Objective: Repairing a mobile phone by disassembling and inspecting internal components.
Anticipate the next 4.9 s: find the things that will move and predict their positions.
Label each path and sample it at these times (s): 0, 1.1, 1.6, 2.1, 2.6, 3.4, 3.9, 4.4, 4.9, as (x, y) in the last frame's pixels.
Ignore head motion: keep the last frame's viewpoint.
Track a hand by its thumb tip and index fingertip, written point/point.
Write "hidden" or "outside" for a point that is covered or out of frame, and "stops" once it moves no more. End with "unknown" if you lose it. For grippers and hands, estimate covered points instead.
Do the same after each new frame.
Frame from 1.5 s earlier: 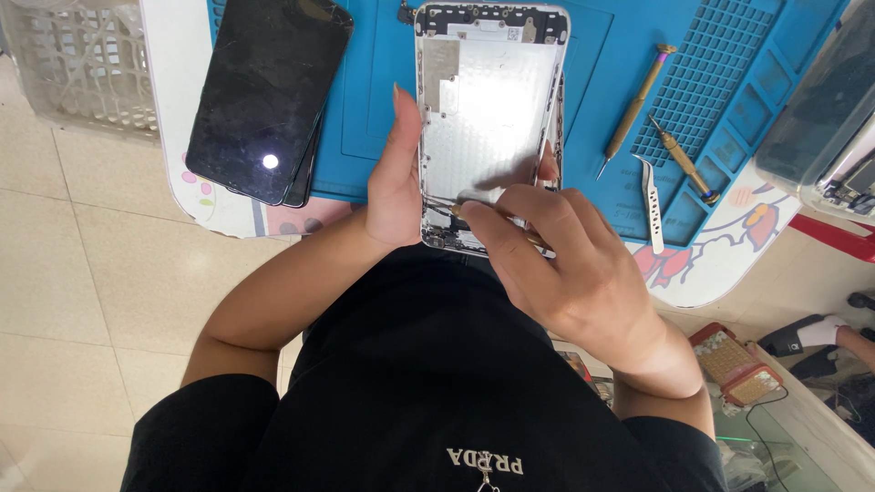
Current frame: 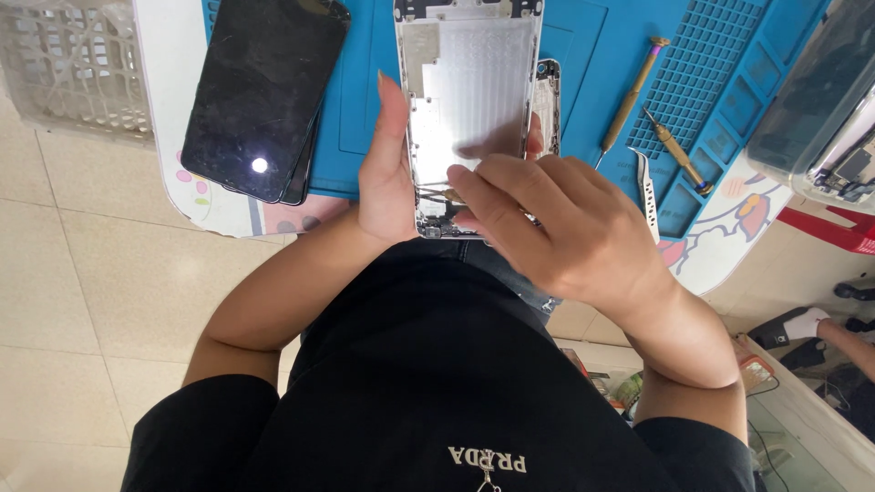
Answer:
gold precision screwdriver: (506, 212) (511, 207) (514, 204) (516, 203) (502, 205) (510, 204) (525, 202) (528, 196) (521, 194)
left hand: (371, 76)/(501, 99) (370, 69)/(505, 94) (369, 70)/(515, 84) (365, 70)/(510, 89) (357, 71)/(498, 81) (360, 63)/(504, 79) (366, 72)/(503, 93) (371, 75)/(498, 72) (374, 74)/(501, 85)
right hand: (471, 220)/(460, 172) (492, 214)/(465, 184) (488, 211)/(469, 183) (473, 217)/(458, 183) (474, 219)/(432, 197) (479, 219)/(435, 201) (495, 212)/(457, 182) (486, 202)/(457, 177) (489, 216)/(457, 176)

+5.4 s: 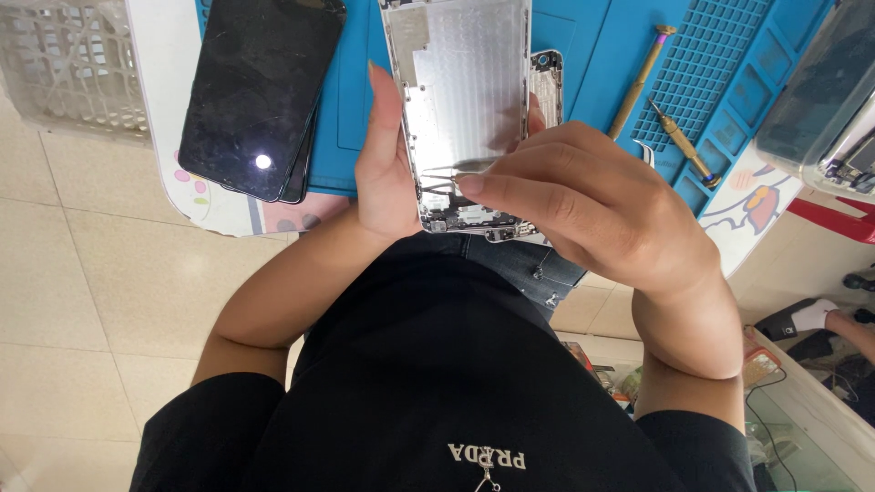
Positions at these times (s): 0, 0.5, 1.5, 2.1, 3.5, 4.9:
large silver phone housing: (462, 102) (283, 103) (288, 112) (298, 114) (419, 116) (414, 111)
gold precision screwdriver: (509, 190) (576, 128) (496, 147) (489, 138) (470, 232) (461, 231)
left hand: (365, 70)/(487, 67) (177, 113)/(340, 68) (195, 119)/(330, 78) (203, 120)/(348, 76) (316, 102)/(463, 108) (305, 85)/(467, 102)
right hand: (494, 214)/(472, 178) (572, 126)/(591, 119) (491, 170)/(445, 133) (486, 163)/(435, 110) (461, 250)/(435, 215) (452, 252)/(420, 228)

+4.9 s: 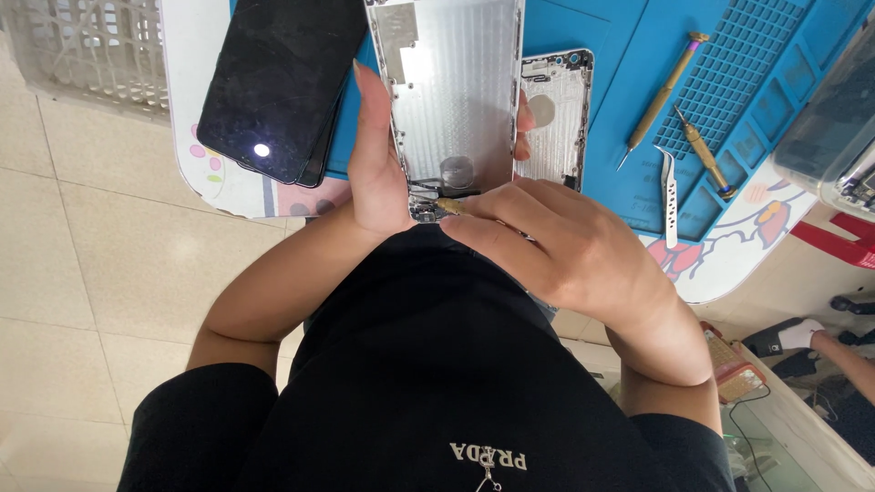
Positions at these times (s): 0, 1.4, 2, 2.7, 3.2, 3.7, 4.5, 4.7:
large silver phone housing: (450, 96) (451, 93) (454, 92) (448, 95) (299, 86) (328, 91) stops
gold precision screwdriver: (492, 221) (513, 216) (518, 213) (502, 204) (535, 149) (545, 136) (520, 137) (522, 137)
left hand: (341, 59)/(504, 90) (350, 63)/(500, 76) (351, 63)/(501, 70) (345, 62)/(491, 84) (195, 78)/(350, 53) (227, 83)/(378, 55) (227, 84)/(384, 71) (230, 83)/(384, 67)
right hand: (479, 243)/(451, 215) (468, 222)/(434, 196) (465, 220)/(443, 193) (478, 211)/(488, 189) (510, 143)/(523, 130) (502, 146)/(499, 126) (513, 155)/(472, 109) (520, 155)/(470, 110)

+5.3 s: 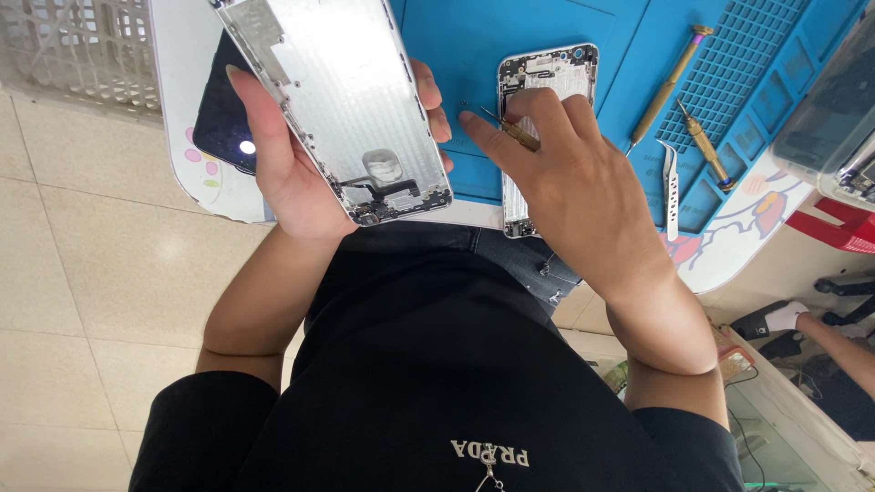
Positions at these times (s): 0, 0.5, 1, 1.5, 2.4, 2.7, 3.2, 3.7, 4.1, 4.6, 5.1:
large silver phone housing: (338, 98) (466, 115) (575, 165) (636, 169) (615, 164) (613, 162) (612, 160) (612, 161) (605, 174) (578, 176) (535, 183)
gold precision screwdriver: (525, 138) (626, 145) (710, 156) (725, 210) (704, 194) (698, 189) (702, 187) (701, 186) (700, 187) (678, 205) (677, 213)
smaller silver phone housing: (544, 116) (544, 116) (548, 90) (576, 82) stops
left hand: (229, 92)/(388, 66) (391, 58)/(506, 78) (509, 12)/(617, 81) (567, 159)/(582, 107) (555, 162)/(552, 145) (542, 139)/(548, 121) (533, 151)/(561, 119) (542, 136)/(552, 99) (532, 132)/(534, 114) (516, 268)/(563, 94) (484, 98)/(592, 92)
right hand: (527, 159)/(466, 116) (571, 161)/(605, 82) (696, 149)/(671, 115) (716, 192)/(731, 137) (697, 176)/(705, 128) (691, 173)/(695, 126) (694, 171)/(699, 124) (696, 169)/(696, 123) (690, 173)/(691, 130) (679, 193)/(671, 143) (656, 206)/(673, 203)

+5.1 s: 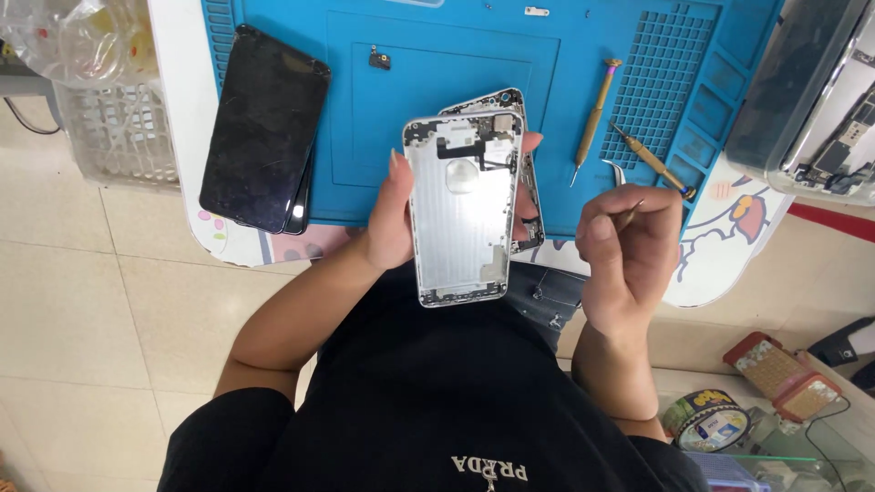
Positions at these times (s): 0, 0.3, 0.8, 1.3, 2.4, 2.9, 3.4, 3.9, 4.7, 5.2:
large silver phone housing: (462, 209) (473, 212) (487, 204) (491, 212) (488, 222) (486, 217) stops
gold precision screwdriver: (618, 223) (596, 196) (579, 212) (570, 207) (553, 174) (556, 177) (595, 167) (593, 171) (633, 150) (655, 128)
small camera module with flex cable: (503, 124) (503, 124) (503, 124) (542, 140) (541, 139) (532, 142) (547, 138) (547, 143) (574, 144) (597, 125)
left hand: (389, 147)/(512, 125) (405, 162)/(525, 153) (434, 159)/(532, 119) (444, 167)/(540, 146) (453, 155)/(544, 144) (448, 146)/(546, 139) (441, 147)/(546, 132) (445, 144)/(541, 136) stops
right hand: (598, 218)/(612, 214) (589, 198)/(608, 150) (542, 200)/(573, 160) (542, 172)/(556, 157) (538, 166)/(555, 139) (535, 172)/(557, 149) (569, 154)/(590, 152) (569, 162)/(573, 152) (588, 145)/(594, 149) (642, 118)/(643, 105)

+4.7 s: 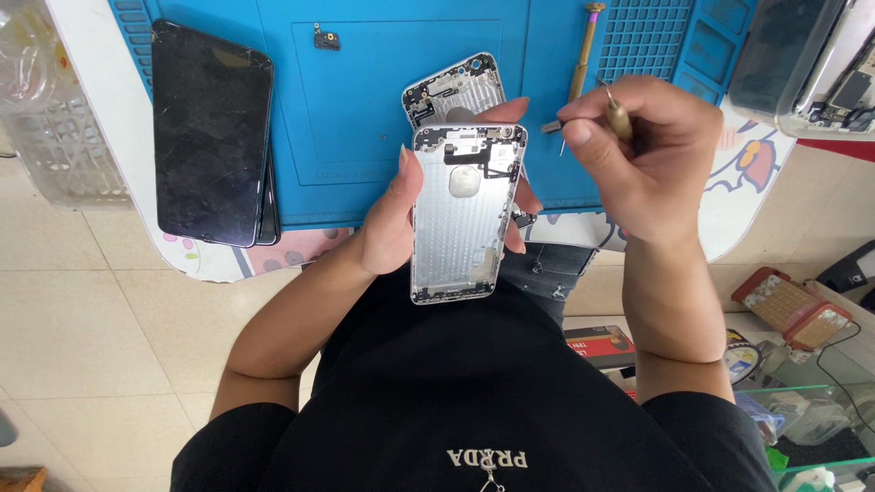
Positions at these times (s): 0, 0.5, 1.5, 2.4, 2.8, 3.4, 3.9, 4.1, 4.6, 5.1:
large silver phone housing: (465, 213) (467, 214) (472, 195) (479, 183) (480, 186) (480, 185) (482, 185) (479, 184) (474, 181) (462, 198)
gold precision screwdriver: (621, 123) (645, 92) (610, 114) (624, 143) (616, 144) (617, 141) (618, 143) (617, 143) (588, 146) (548, 157)
small camera module with flex cable: (552, 127) (575, 103) (624, 54) stops
left hand: (403, 146)/(515, 113) (404, 144)/(517, 113) (400, 132)/(513, 91) (417, 125)/(519, 89) (415, 129)/(521, 92) (417, 131)/(522, 93) (419, 131)/(521, 93) (418, 130)/(520, 92) (410, 119)/(508, 88) (392, 148)/(499, 93)
right hand: (570, 122)/(577, 125) (629, 81)/(630, 67) (595, 110)/(598, 87) (645, 177)/(612, 136) (625, 179)/(600, 135) (621, 170)/(603, 133) (623, 176)/(607, 133) (617, 174)/(608, 133) (555, 134)/(568, 131) (500, 177)/(525, 128)

